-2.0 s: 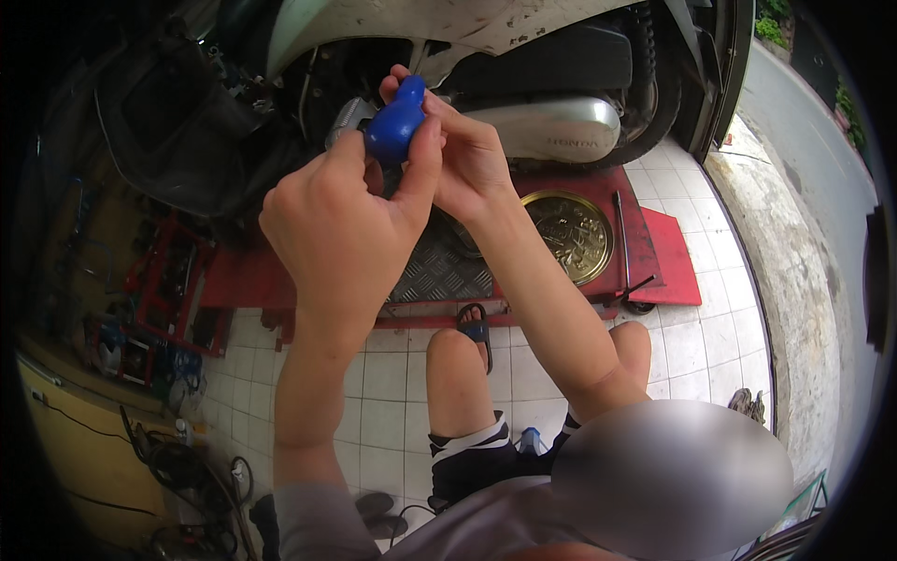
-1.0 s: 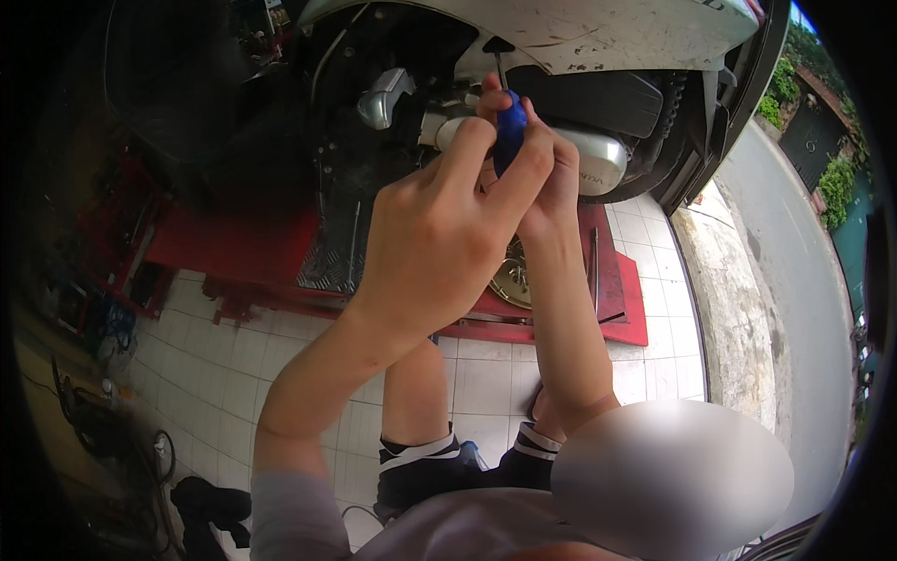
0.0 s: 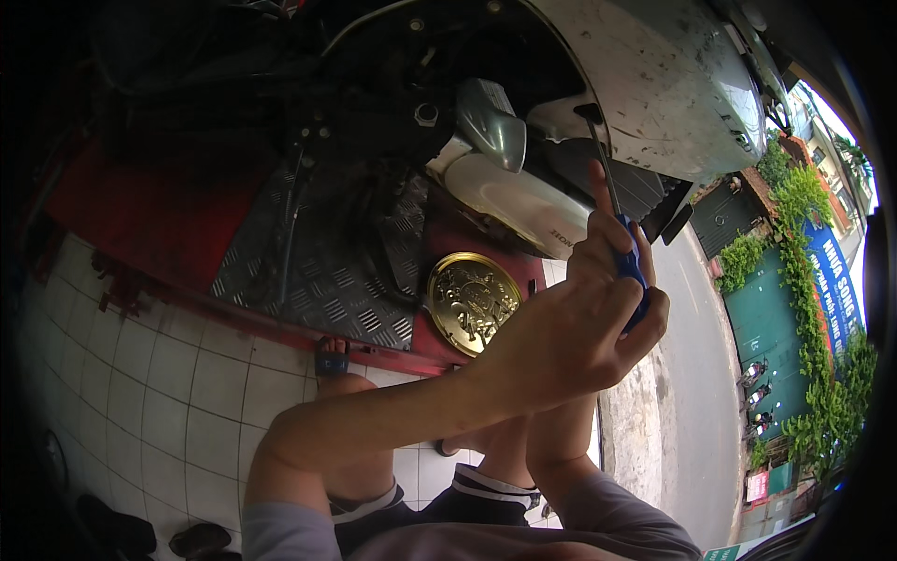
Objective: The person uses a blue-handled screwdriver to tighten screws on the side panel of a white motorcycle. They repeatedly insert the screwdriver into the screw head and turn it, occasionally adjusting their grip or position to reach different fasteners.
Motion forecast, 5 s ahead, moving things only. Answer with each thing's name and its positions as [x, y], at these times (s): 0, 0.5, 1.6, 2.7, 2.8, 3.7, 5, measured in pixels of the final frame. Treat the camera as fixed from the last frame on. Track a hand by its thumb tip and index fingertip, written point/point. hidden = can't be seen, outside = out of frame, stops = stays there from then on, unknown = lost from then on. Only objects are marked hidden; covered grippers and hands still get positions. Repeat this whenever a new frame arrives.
blue-handled screwdriver: [628, 245] [638, 243] [634, 220] [619, 225] [614, 220] [636, 220] [631, 211]
left hand: [617, 323]/[646, 298] [634, 321]/[668, 293] [654, 262]/[631, 251] [616, 275]/[628, 251] [609, 270]/[622, 244] [655, 282]/[652, 276] [670, 251]/[653, 248]
right hand: [642, 224]/[595, 174] [656, 225]/[613, 184] [654, 190]/[618, 153] [633, 191]/[597, 162] [627, 189]/[596, 168] [640, 184]/[598, 146] [616, 165]/[596, 170]

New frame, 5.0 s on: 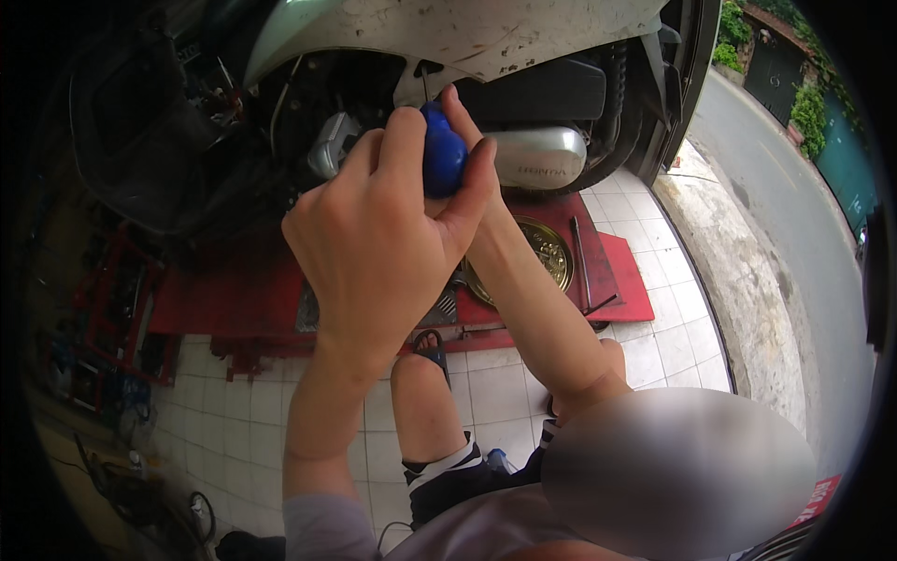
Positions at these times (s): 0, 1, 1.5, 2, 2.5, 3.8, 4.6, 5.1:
blue-handled screwdriver: [439, 133] [434, 130] [430, 139] [456, 122] [457, 136] [484, 154] [480, 152] [480, 145]
left hand: [467, 144]/[416, 162] [477, 145]/[418, 147] [464, 168]/[414, 119] [514, 186]/[458, 133] [493, 212]/[467, 163] [435, 98]/[399, 55] [426, 93]/[405, 63] [431, 92]/[407, 63]
right hand: [442, 98]/[416, 120] [462, 96]/[411, 115] [441, 103]/[416, 113] [503, 100]/[442, 108] [498, 114]/[448, 136] [462, 102]/[473, 141] [458, 98]/[437, 110] [456, 82]/[450, 103]

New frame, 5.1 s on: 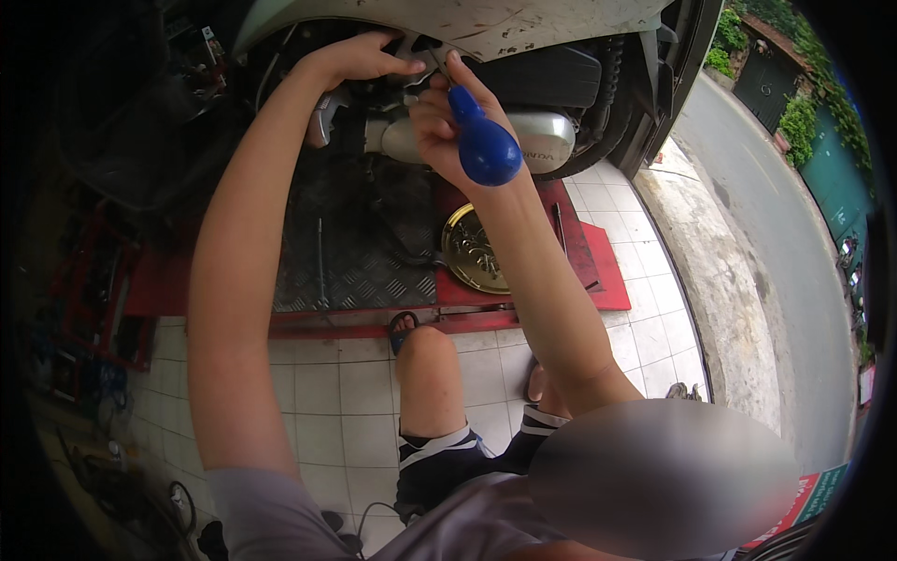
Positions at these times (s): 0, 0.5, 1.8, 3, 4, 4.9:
blue-handled screwdriver: [474, 123] [486, 131] [512, 132] [588, 316] [587, 289] [621, 370]
left hand: [424, 70]/[400, 41] [420, 73]/[398, 40] [437, 64]/[408, 34] [484, 187]/[500, 170] [569, 308]/[571, 291] [614, 398]/[606, 401]
right hand: [454, 59]/[446, 80] [450, 58]/[451, 71] [452, 56]/[461, 80] [553, 245]/[565, 276] [633, 246]/[614, 266] [433, 394]/[430, 404]

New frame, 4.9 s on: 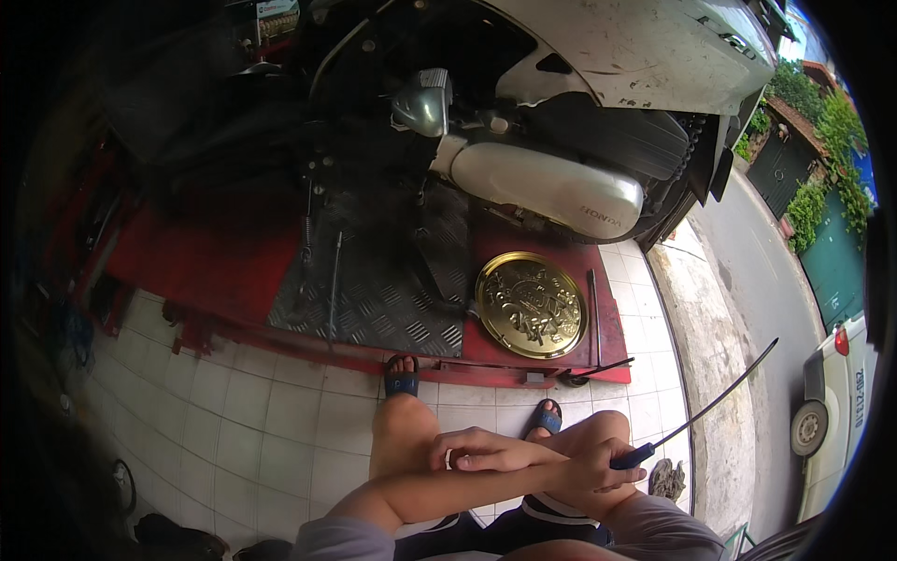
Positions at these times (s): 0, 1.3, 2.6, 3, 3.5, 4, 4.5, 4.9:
blue-handled screwdriver: [649, 449] [636, 415] [626, 425] [627, 428] [632, 433] [634, 436] [557, 324] [497, 270]
left hand: [639, 476]/[628, 478] [642, 443]/[618, 461] [630, 453]/[616, 461] [628, 459]/[616, 462] [636, 461]/[623, 466] [634, 460]/[618, 467] [571, 344]/[570, 367] [521, 352]/[480, 287]
right hand: [458, 463]/[446, 471] [469, 475]/[433, 463] [460, 490]/[422, 460] [461, 491]/[421, 461] [470, 489]/[432, 458] [479, 473]/[452, 460] [571, 289]/[536, 305] [490, 177]/[485, 222]

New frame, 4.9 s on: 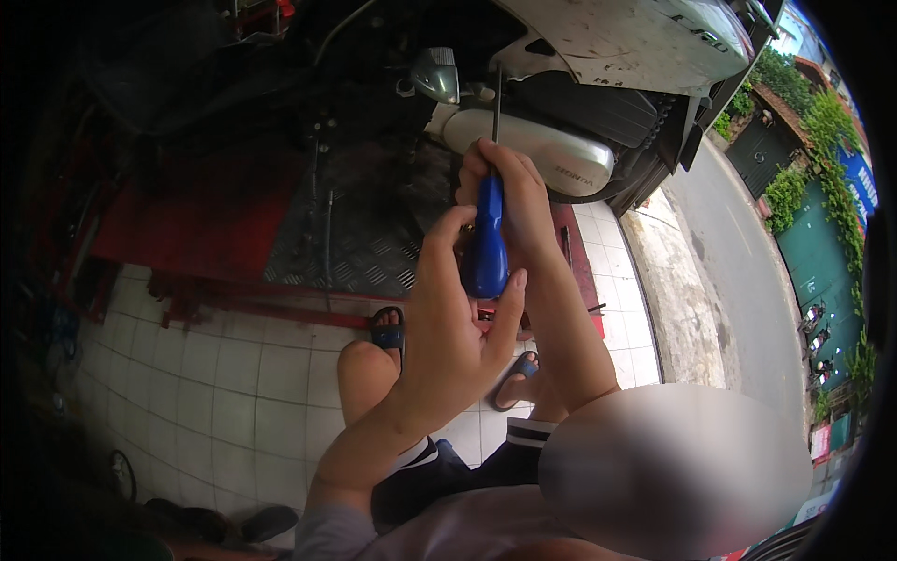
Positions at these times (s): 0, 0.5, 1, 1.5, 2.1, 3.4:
blue-handled screwdriver: [491, 208] [500, 143] [507, 135] [504, 133] [505, 132] [481, 138]
left hand: [513, 269]/[481, 217] [511, 222]/[509, 184] [528, 193]/[534, 168] [525, 192]/[530, 169] [527, 189]/[529, 163] [502, 159]/[501, 130]
right hand: [483, 137]/[479, 172] [482, 93]/[488, 119] [482, 87]/[490, 112] [480, 90]/[490, 113] [481, 89]/[491, 112] [475, 87]/[455, 96]

